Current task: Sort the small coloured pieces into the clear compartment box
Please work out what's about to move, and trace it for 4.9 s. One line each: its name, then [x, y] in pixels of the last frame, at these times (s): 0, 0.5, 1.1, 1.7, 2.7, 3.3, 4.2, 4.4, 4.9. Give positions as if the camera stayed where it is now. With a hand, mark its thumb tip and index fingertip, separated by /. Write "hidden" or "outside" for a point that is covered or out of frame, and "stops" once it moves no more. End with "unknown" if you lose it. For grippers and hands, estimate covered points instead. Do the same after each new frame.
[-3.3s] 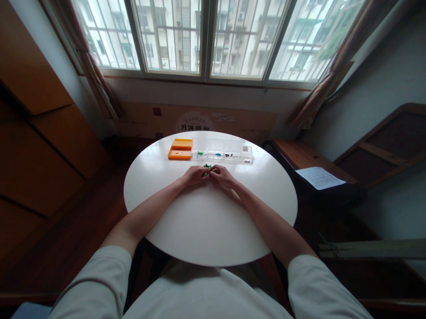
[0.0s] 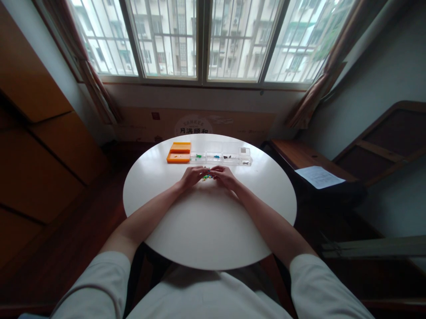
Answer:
small blue piece: [208, 171] [217, 163] [218, 160] [217, 156] stops
left hand: [208, 173]/[210, 170] [203, 168]/[202, 169] [204, 169]/[202, 172] [208, 176]/[203, 181] [201, 168]/[198, 174] [201, 169]/[198, 174] [208, 172]/[203, 179] stops
right hand: [210, 172]/[211, 171] [216, 163]/[217, 162] [218, 162]/[218, 161] [221, 170]/[218, 169] [214, 177]/[213, 176] [205, 182]/[201, 182] [209, 169]/[208, 170] stops

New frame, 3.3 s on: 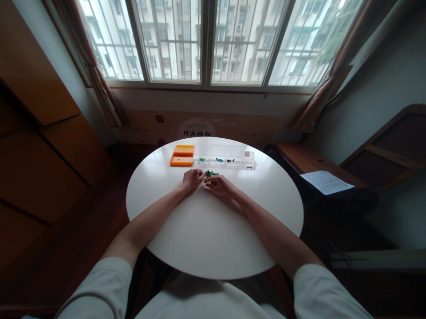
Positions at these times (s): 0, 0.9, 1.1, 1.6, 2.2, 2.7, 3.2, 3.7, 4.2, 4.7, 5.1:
left hand: [204, 173]/[201, 178] [211, 176]/[205, 183] stops
right hand: [208, 186]/[204, 186] [213, 173]/[211, 174] [212, 174]/[211, 174] [212, 175]/[211, 175] stops

